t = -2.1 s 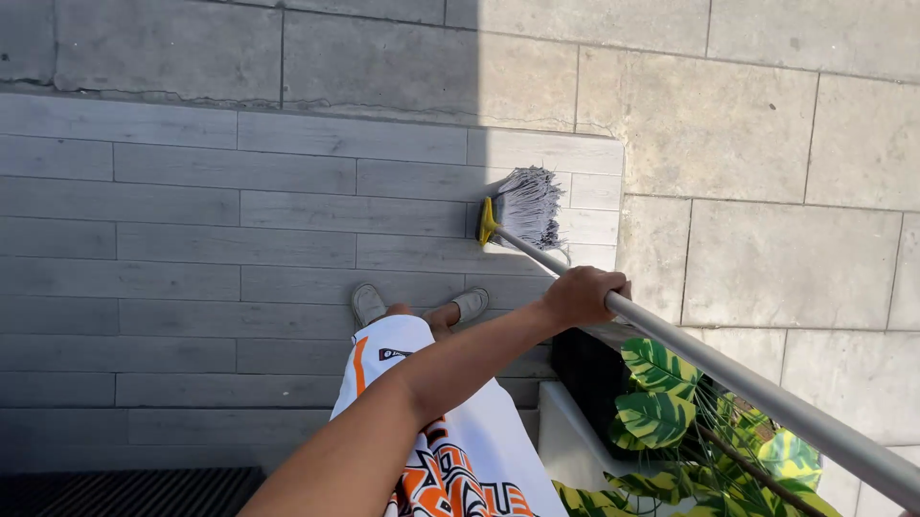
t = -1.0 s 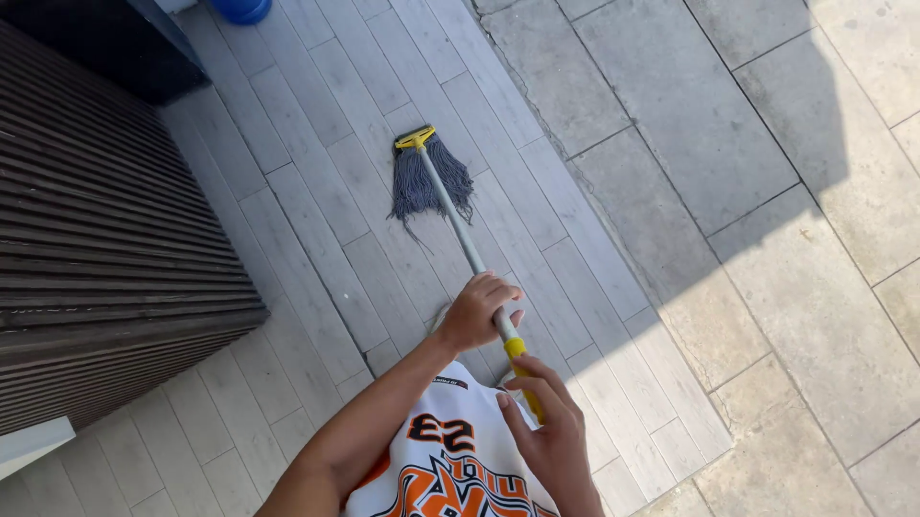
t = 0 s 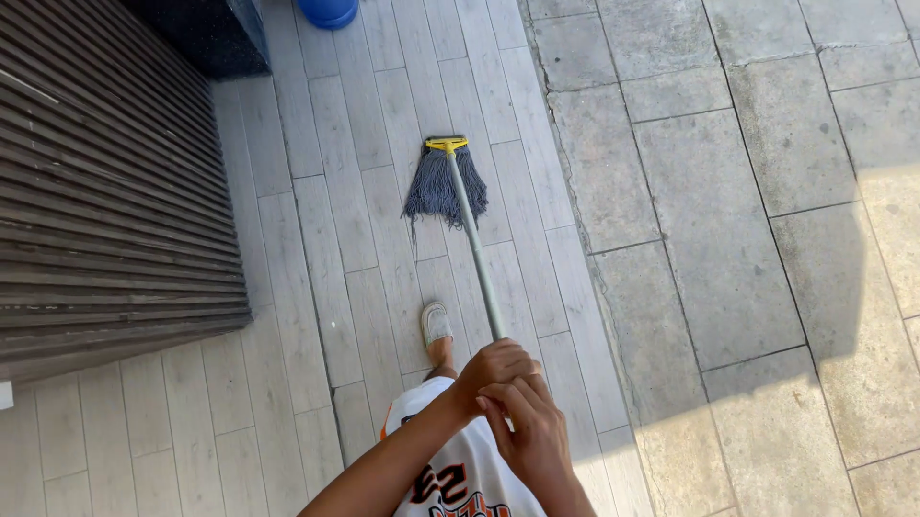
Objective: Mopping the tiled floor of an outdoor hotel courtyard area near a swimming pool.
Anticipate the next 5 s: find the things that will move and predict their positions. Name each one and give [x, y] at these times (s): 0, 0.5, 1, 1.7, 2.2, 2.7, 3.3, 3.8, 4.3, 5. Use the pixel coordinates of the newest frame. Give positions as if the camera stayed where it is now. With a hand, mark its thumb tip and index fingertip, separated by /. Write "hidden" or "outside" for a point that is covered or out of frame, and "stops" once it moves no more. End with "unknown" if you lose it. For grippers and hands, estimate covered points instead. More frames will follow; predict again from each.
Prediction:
string mop with silver and yellow handle: [474, 244] [451, 67] [484, 12] outside outside outside outside outside outside outside
left hand: [539, 384]/[531, 380] [550, 257]/[545, 181] [584, 109]/[567, 121] outside outside outside outside outside outside outside
right hand: [482, 401]/[485, 399] [557, 164]/[521, 162] [503, 73]/[500, 73] outside outside outside outside outside outside outside

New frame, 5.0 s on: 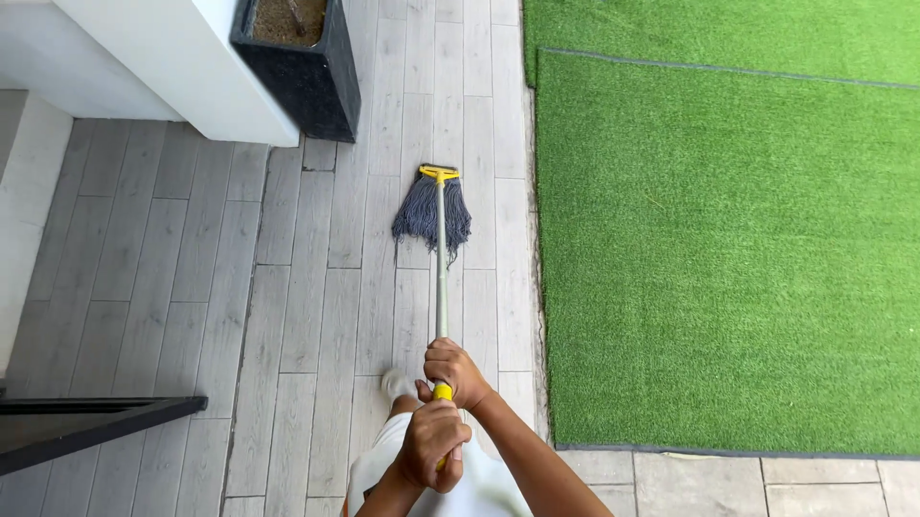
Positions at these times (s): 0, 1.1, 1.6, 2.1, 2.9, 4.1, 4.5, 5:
string mop with silver and yellow handle: [441, 266] outside outside outside outside outside outside outside
left hand: [461, 451]/[466, 445] outside outside outside outside outside outside outside
right hand: [417, 383]/[437, 383] [424, 18]/[441, 22] outside outside outside outside outside outside

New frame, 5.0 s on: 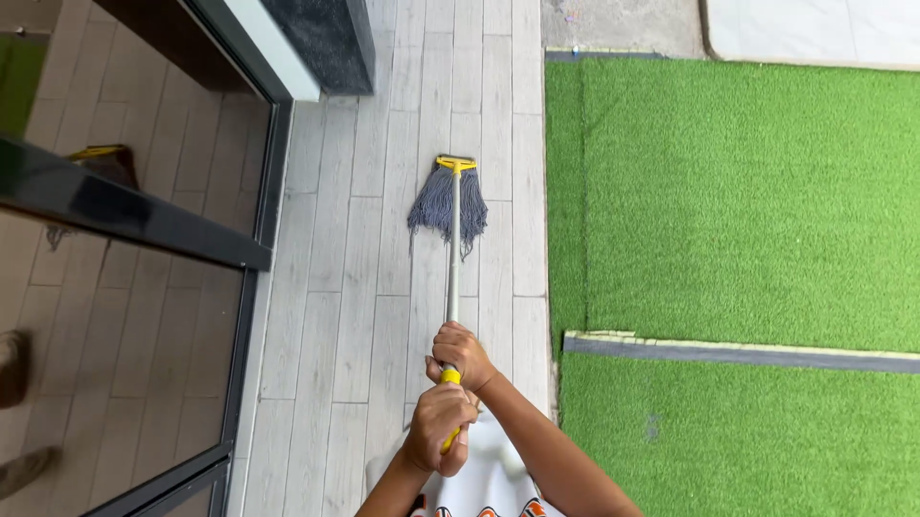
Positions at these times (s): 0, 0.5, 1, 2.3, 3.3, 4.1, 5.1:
string mop with silver and yellow handle: [456, 256] [463, 123] outside outside outside outside outside
left hand: [466, 438]/[470, 429] [482, 270]/[484, 263] [454, 38]/[456, 34] outside outside outside outside
right hand: [430, 356]/[445, 366] [441, 234]/[453, 238] [427, 57]/[439, 64] outside outside outside outside

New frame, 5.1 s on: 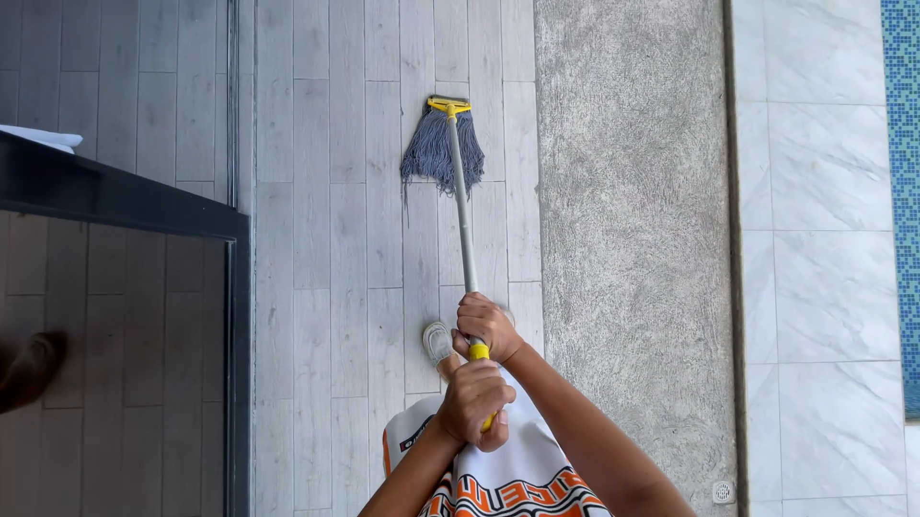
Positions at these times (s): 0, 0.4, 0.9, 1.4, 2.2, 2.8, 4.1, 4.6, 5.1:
string mop with silver and yellow handle: [464, 215] [468, 67] outside outside outside outside outside outside outside
left hand: [505, 415]/[505, 406] [504, 227]/[504, 220] outside outside outside outside outside unknown
right hand: [454, 330]/[468, 338] [452, 189]/[468, 197] outside outside outside outside outside outside outside

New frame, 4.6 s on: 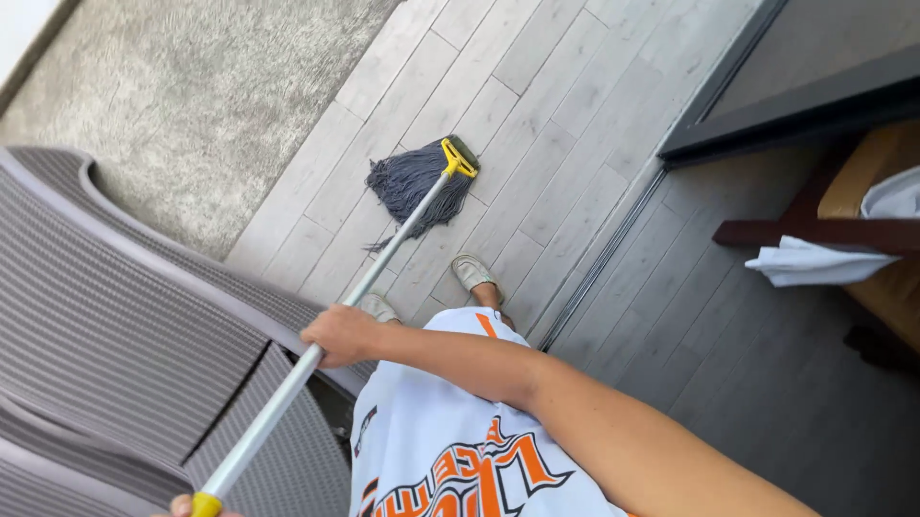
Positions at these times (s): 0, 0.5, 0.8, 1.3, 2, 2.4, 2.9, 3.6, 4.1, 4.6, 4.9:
string mop with silver and yellow handle: [378, 267] [368, 251] [375, 248] [394, 217] [480, 73] outside outside outside outside outside outside
right hand: [321, 360]/[319, 345] [332, 321]/[334, 317] [343, 306]/[347, 304] [349, 279]/[351, 268] [448, 117]/[456, 113] [533, 33]/[544, 35] outside outside outside outside outside

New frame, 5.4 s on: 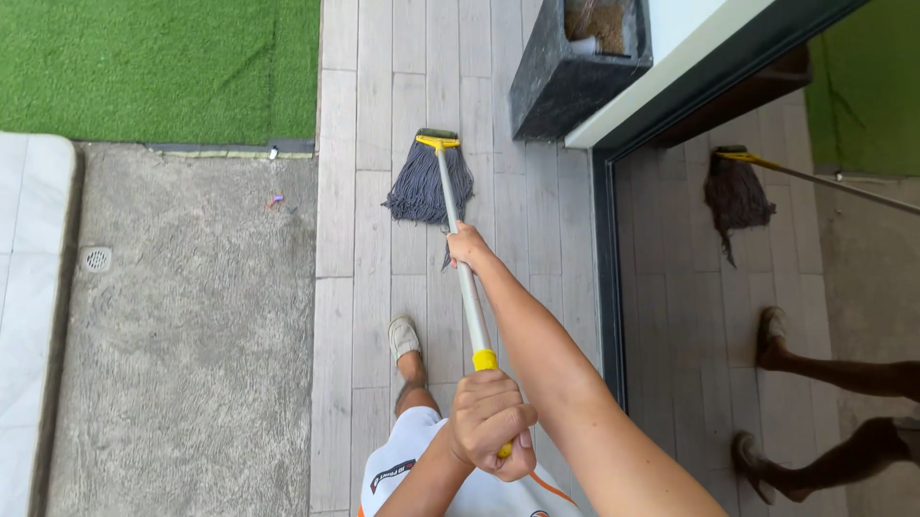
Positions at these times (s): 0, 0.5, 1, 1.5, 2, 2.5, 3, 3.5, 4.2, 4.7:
string mop with silver and yellow handle: [451, 215] [445, 68] outside outside outside outside outside outside outside outside
left hand: [524, 434]/[528, 427] [507, 175]/[509, 161] outside outside outside outside outside outside outside outside
right hand: [456, 239]/[456, 224] [447, 126]/[450, 118] outside outside outside outside outside outside outside outside

